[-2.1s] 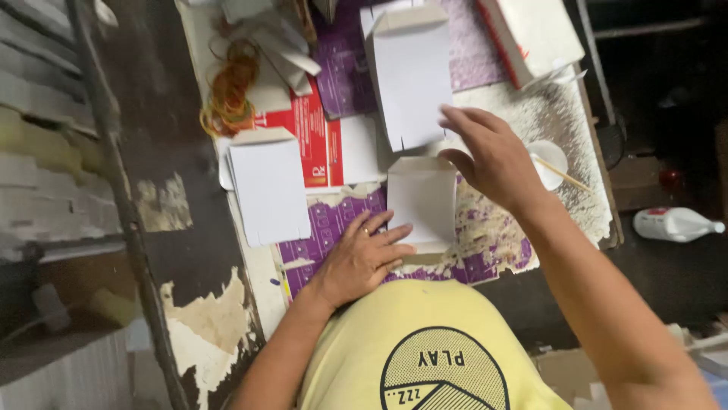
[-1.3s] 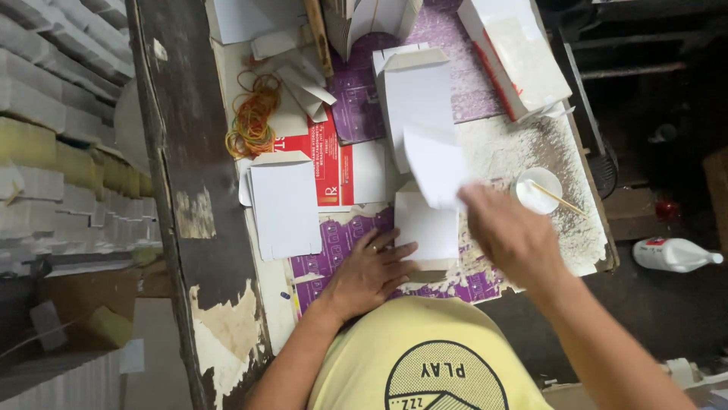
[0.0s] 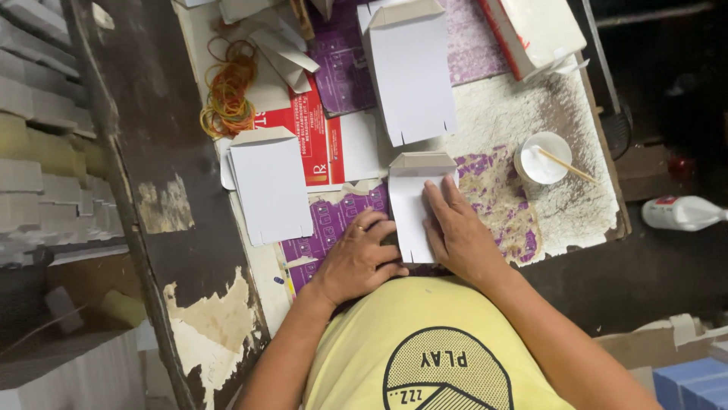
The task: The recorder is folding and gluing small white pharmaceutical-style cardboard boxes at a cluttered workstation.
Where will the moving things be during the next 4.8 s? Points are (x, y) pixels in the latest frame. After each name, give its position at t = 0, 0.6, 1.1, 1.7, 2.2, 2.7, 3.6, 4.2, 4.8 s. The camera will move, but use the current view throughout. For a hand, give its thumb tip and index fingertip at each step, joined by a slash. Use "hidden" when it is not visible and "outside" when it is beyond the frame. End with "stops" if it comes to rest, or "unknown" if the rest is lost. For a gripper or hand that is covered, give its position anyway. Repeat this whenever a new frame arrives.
white cardboard box blank: (424, 207) (422, 208) (415, 207) (415, 206) (409, 205) (408, 207) (413, 216) stops
left hand: (404, 273)/(400, 257) (393, 255)/(393, 245) (399, 245)/(398, 240) (396, 244)/(399, 239) (397, 246)/(404, 237) (375, 248)/(416, 248) (382, 254)/(421, 253) stops
right hand: (428, 225)/(430, 184) (431, 223)/(429, 184) (435, 226)/(432, 182) (454, 242)/(450, 182) (431, 239)/(444, 163) (442, 242)/(448, 188) (521, 211)/(519, 193) (527, 207)/(519, 187) (561, 219)/(533, 199)

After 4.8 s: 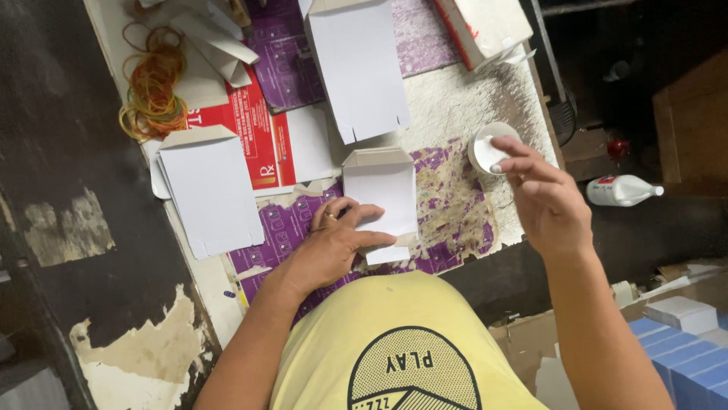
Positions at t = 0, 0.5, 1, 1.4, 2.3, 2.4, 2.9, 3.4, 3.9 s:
right hand: (532, 189)/(502, 171) (499, 212)/(469, 202) (477, 189)/(477, 160) (482, 187)/(480, 166) (501, 186)/(489, 171) (500, 187)/(489, 173) (499, 205)/(482, 188) (425, 260)/(408, 243) (422, 258)/(400, 242)

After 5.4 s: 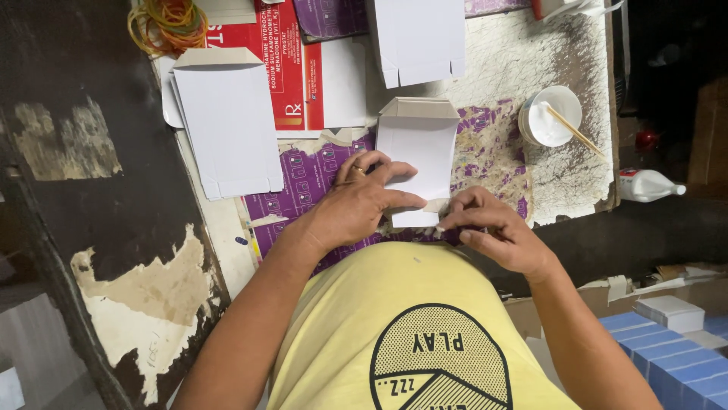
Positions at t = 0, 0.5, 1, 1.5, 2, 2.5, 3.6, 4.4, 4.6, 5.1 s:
white cardboard box blank: (420, 32) (420, 32) (420, 32) (420, 32) (420, 32) (420, 32) (420, 32) (420, 32) (420, 32) outside
left hand: (382, 210)/(422, 208) (384, 217)/(422, 213) (383, 213)/(422, 214) (383, 211)/(420, 214) (385, 211)/(423, 213) (381, 208)/(423, 213) (387, 217)/(405, 213) (391, 224)/(402, 202) stops
right hand: (464, 240)/(445, 228) (440, 239)/(419, 218) (428, 241)/(406, 223) (427, 242)/(404, 223) (425, 244)/(402, 228) (440, 245)/(423, 229) (421, 209)/(455, 155) (459, 93)/(479, 29) (425, 65)/outside (461, 60)/outside

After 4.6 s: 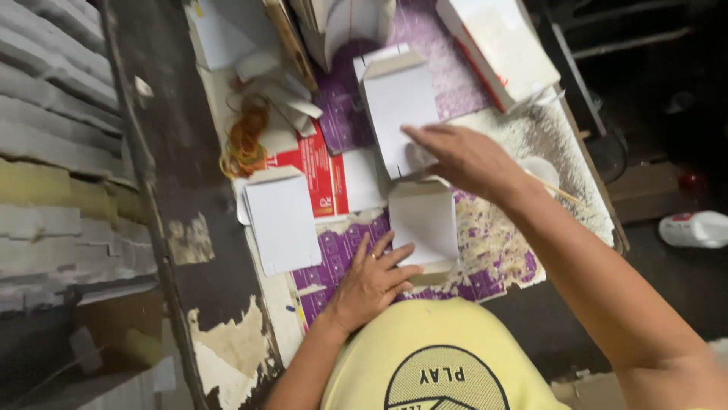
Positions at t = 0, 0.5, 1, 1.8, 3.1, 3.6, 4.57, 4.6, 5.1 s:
white cardboard box blank: (404, 114) (406, 116) (433, 227) (427, 231) (423, 229) (421, 227) stops
left hand: (412, 289)/(419, 271) (412, 289)/(417, 272) (409, 286)/(412, 275) (422, 298)/(414, 277) (408, 267)/(410, 263) (410, 267)/(407, 262) (387, 272)/(429, 266) stops
right hand: (417, 170)/(399, 132) (434, 170)/(424, 136) (451, 275)/(437, 232) (428, 251)/(435, 206) (445, 247)/(444, 207) (463, 258)/(450, 207) (442, 260)/(447, 199) (442, 261)/(447, 201) (467, 280)/(445, 271)

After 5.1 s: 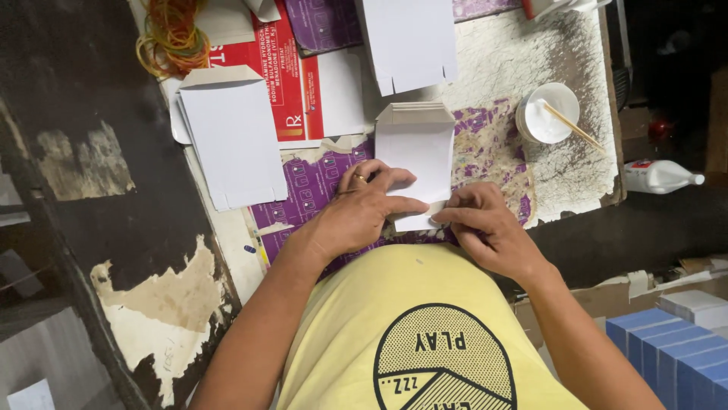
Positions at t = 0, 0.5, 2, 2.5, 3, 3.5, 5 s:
white cardboard box blank: (409, 34) (409, 34) (409, 34) (409, 34) (409, 34) (409, 34) outside
left hand: (374, 216)/(426, 212) (374, 215)/(424, 212) (387, 220)/(426, 221) (390, 223)/(424, 223) (381, 216)/(428, 221) (387, 223)/(425, 208) (392, 231)/(402, 216)
right hand: (462, 232)/(440, 220) (464, 232)/(440, 221) (431, 256)/(408, 236) (427, 260)/(404, 240) (445, 254)/(425, 235) (428, 229)/(450, 177) (430, 79)/(416, 48)

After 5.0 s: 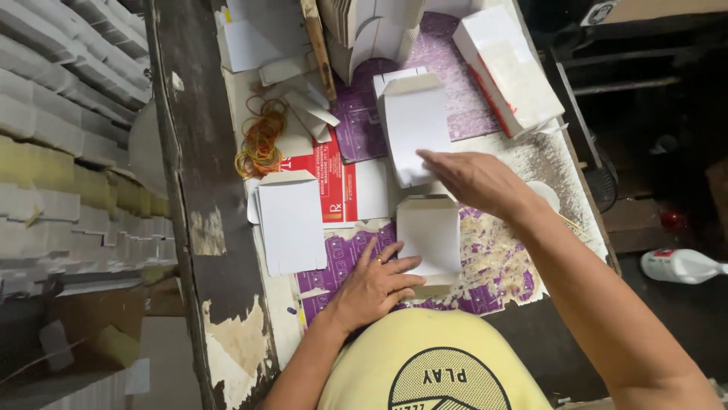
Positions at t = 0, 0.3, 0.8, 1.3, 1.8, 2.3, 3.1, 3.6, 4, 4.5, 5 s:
white cardboard box blank: (417, 129) (433, 161) (432, 242) (430, 239) (429, 233) (427, 233) (422, 232) stops
left hand: (413, 296)/(422, 283) (414, 295)/(422, 281) (418, 303)/(420, 279) (418, 293)/(413, 280) (399, 287)/(393, 276) (396, 280)/(401, 270) (403, 267)/(408, 261) (407, 271)/(408, 265) (396, 270)/(432, 269) stops
right hand: (438, 171)/(424, 149) (463, 205)/(462, 181) (439, 269)/(436, 231) (432, 260)/(436, 225) (432, 256)/(436, 218) (430, 255)/(433, 219) (462, 269)/(450, 227) (444, 261)/(448, 204) (438, 262)/(447, 210) (466, 288)/(444, 275) (467, 289)/(442, 278)

